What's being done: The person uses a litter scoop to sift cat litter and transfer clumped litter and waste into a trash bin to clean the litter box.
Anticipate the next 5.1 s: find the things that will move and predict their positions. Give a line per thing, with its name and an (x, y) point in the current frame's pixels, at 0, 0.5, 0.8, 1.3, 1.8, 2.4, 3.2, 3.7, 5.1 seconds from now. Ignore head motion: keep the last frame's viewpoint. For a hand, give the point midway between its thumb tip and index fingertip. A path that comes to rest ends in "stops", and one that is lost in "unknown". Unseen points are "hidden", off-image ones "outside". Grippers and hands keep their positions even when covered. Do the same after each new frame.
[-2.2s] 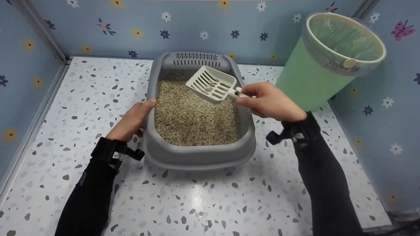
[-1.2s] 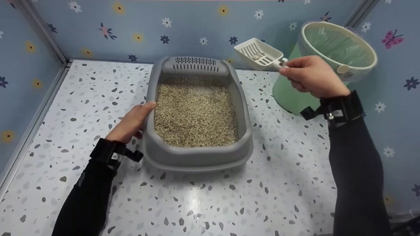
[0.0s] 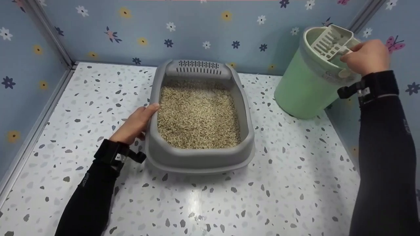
white slotted litter scoop: (336, 45) (328, 45) (334, 37) (255, 50) (207, 95) (196, 106) (203, 106) stops
left hand: (154, 111) (154, 111) (154, 111) (154, 112) (154, 112) (155, 112) (151, 113) (158, 126) (142, 131)
right hand: (338, 55) (342, 53) (340, 47) (264, 60) (215, 96) (207, 116) (236, 79) (231, 87) (247, 86)

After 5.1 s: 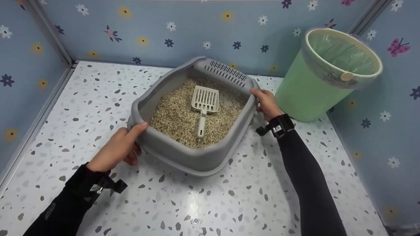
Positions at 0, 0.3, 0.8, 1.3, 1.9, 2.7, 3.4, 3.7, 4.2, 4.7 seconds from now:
gray plastic litter box: (196, 116) (194, 112) (196, 113) (201, 111) (200, 108) (199, 105) (197, 106) (198, 106) (199, 107) (202, 106)
left hand: (139, 132) (131, 110) (146, 135) (153, 138) unknown
right hand: (247, 88) (252, 99) (251, 88) (251, 91) unknown

